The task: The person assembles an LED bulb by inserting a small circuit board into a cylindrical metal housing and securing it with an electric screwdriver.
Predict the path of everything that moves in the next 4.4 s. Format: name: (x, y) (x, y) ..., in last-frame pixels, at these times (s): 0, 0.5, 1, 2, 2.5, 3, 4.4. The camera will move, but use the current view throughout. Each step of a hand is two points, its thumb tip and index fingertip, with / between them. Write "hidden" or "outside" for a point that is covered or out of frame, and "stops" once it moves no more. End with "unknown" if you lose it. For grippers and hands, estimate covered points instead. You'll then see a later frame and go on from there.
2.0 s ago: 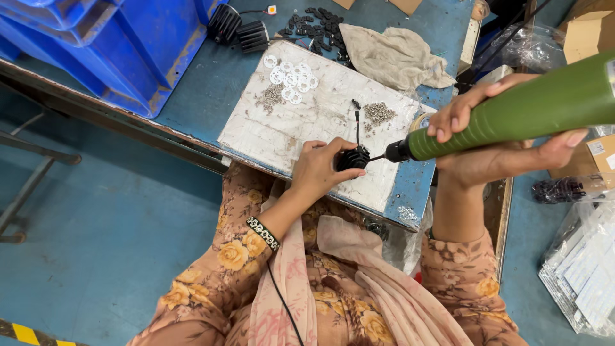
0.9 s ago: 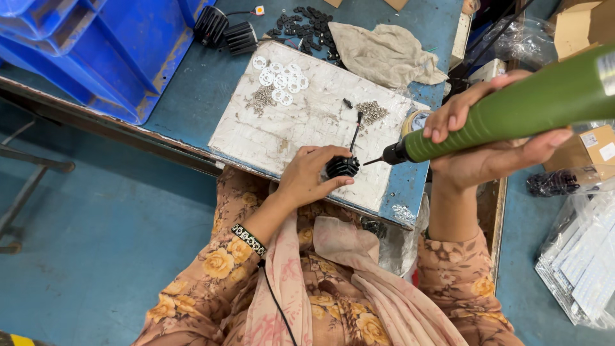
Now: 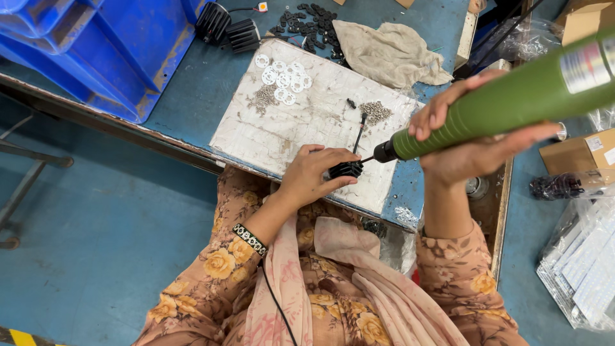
green electric screwdriver: (504, 103) (499, 103) (511, 112) (485, 116) (484, 109) (474, 84) (460, 66)
left hand: (355, 183)/(357, 158) (354, 183)/(357, 157) (354, 184)/(356, 158) (351, 170)/(349, 162) stops
right hand: (554, 137)/(471, 88) (528, 141)/(464, 96) (597, 157)/(504, 95) (534, 154)/(463, 100) (535, 144)/(457, 97) (520, 113)/(428, 85) (492, 97)/(403, 79)

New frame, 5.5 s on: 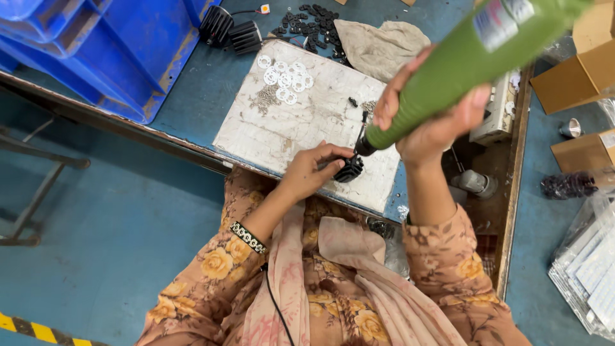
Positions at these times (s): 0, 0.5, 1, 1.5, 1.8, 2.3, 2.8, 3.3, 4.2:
green electric screwdriver: (456, 69) (469, 82) (440, 86) (447, 88) (459, 94) (465, 91) (466, 89) (477, 103) (512, 136)
left hand: (342, 164)/(350, 156) (343, 163)/(349, 154) (348, 153)/(349, 150) (343, 152)/(352, 149) (341, 159)/(352, 150) (350, 149)/(354, 145) (349, 147)/(356, 142) (345, 157)/(357, 151) (349, 154)/(346, 149)
right hand: (487, 92)/(409, 77) (513, 101)/(434, 78) (520, 69)/(439, 62) (524, 78)/(443, 58) (526, 101)/(448, 76) (537, 89)/(463, 67) (542, 92)/(468, 66) (564, 113)/(480, 83) (542, 158)/(485, 112)

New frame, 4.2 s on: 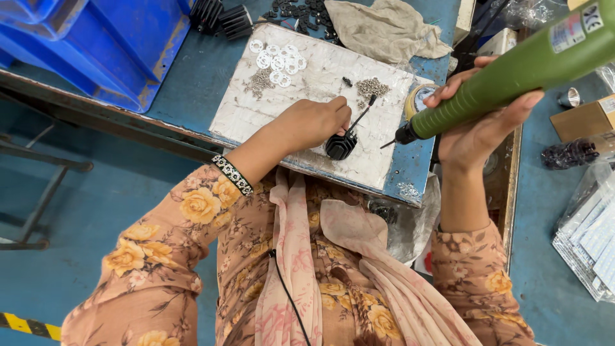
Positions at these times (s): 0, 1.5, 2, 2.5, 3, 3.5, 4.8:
green electric screwdriver: (504, 80) outside outside outside outside outside outside
black finned LED housing with wire: (340, 145) (362, 178) (362, 181) (362, 171) (359, 170) (347, 160) (348, 154)
left hand: (344, 130)/(340, 125) (367, 197)/(374, 140) (368, 201)/(369, 150) (367, 191)/(361, 138) (364, 189)/(359, 140) (347, 181)/(351, 145) (354, 176)/(357, 136)
right hand: (538, 110)/(478, 71) (381, 192)/(378, 163) (383, 192)/(376, 165) (381, 176)/(381, 157) (378, 178)/(378, 156) (357, 175)/(359, 155) outside/(590, 66)

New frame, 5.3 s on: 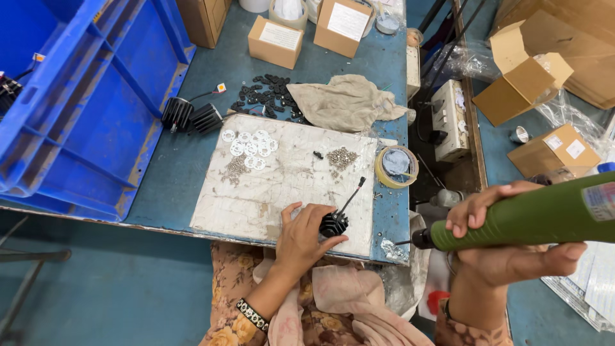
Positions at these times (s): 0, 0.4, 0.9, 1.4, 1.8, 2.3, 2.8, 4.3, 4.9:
green electric screwdriver: (529, 217) (522, 243) (455, 256) (422, 222) (408, 217) (402, 210) (411, 205) (421, 213) (412, 206)
left hand: (346, 239)/(331, 207) (340, 238)/(336, 201) (342, 239)/(325, 207) (342, 237)/(328, 205) (344, 236)/(329, 205) (344, 235)/(333, 211) (343, 234)/(330, 204) (346, 222)/(333, 212) (346, 220)/(335, 210)
right hand: (585, 266)/(501, 207) (570, 273)/(473, 221) (541, 236)/(444, 182) (528, 219)/(440, 177) (526, 228)/(444, 176) (536, 235)/(450, 171) (546, 229)/(458, 173) (543, 237)/(455, 185) (538, 236)/(453, 183)

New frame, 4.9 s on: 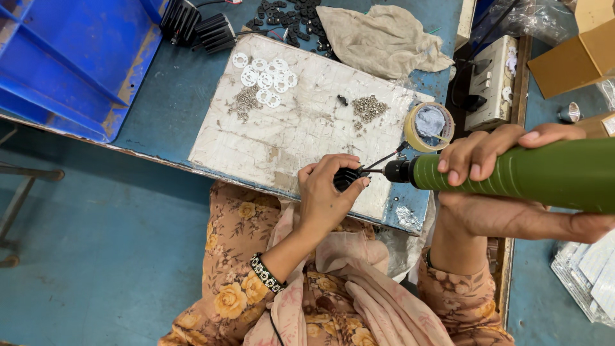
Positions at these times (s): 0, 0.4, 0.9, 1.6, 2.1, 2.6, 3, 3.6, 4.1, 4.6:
green electric screwdriver: (514, 174) (509, 174) (507, 177) (487, 118) (486, 130) (517, 134) (528, 148) (535, 171) (519, 169) (511, 170)
left hand: (365, 181)/(354, 168) (366, 181)/(355, 168) (365, 181)/(354, 169) (367, 177)/(343, 155) (367, 178)/(341, 156) (372, 182)/(354, 167) (374, 182)/(355, 165) (365, 178)/(353, 168) (368, 177)/(353, 162) (368, 177)/(357, 165)
right hand: outside/(518, 156) outside/(527, 146) (591, 235)/(516, 150) (577, 155)/(466, 103) (551, 175)/(461, 107) (600, 189)/(486, 112) (607, 212)/(501, 130) (614, 231)/(515, 149) (602, 233)/(505, 153) (599, 230)/(507, 150)

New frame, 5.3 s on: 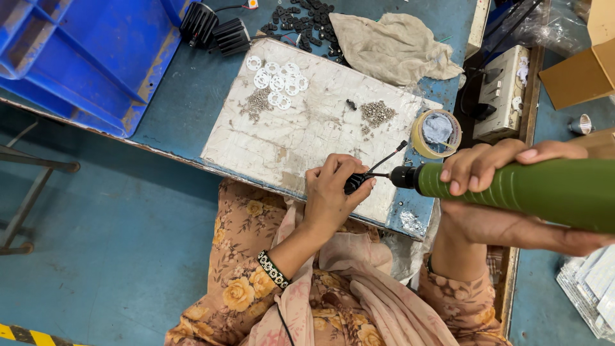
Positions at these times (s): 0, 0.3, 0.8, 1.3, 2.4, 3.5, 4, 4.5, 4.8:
green electric screwdriver: (514, 186) (515, 182) (513, 171) (508, 180) (508, 97) (589, 157) (569, 163) (566, 168) (575, 164)
left hand: (373, 183)/(363, 172) (372, 184)/(363, 172) (374, 182)/(361, 169) (372, 182)/(360, 171) (375, 180)/(354, 160) (341, 169)/(350, 163) (363, 205)/(370, 164) (370, 196)/(362, 167) (370, 205)/(359, 169)
right hand: (611, 249)/(522, 167) (602, 241)/(516, 160) (600, 235)/(503, 158) (591, 241)/(497, 160) (549, 145)/(445, 103) outside/(543, 152) (611, 212)/(518, 149) outside/(556, 144) (533, 236)/(559, 179)

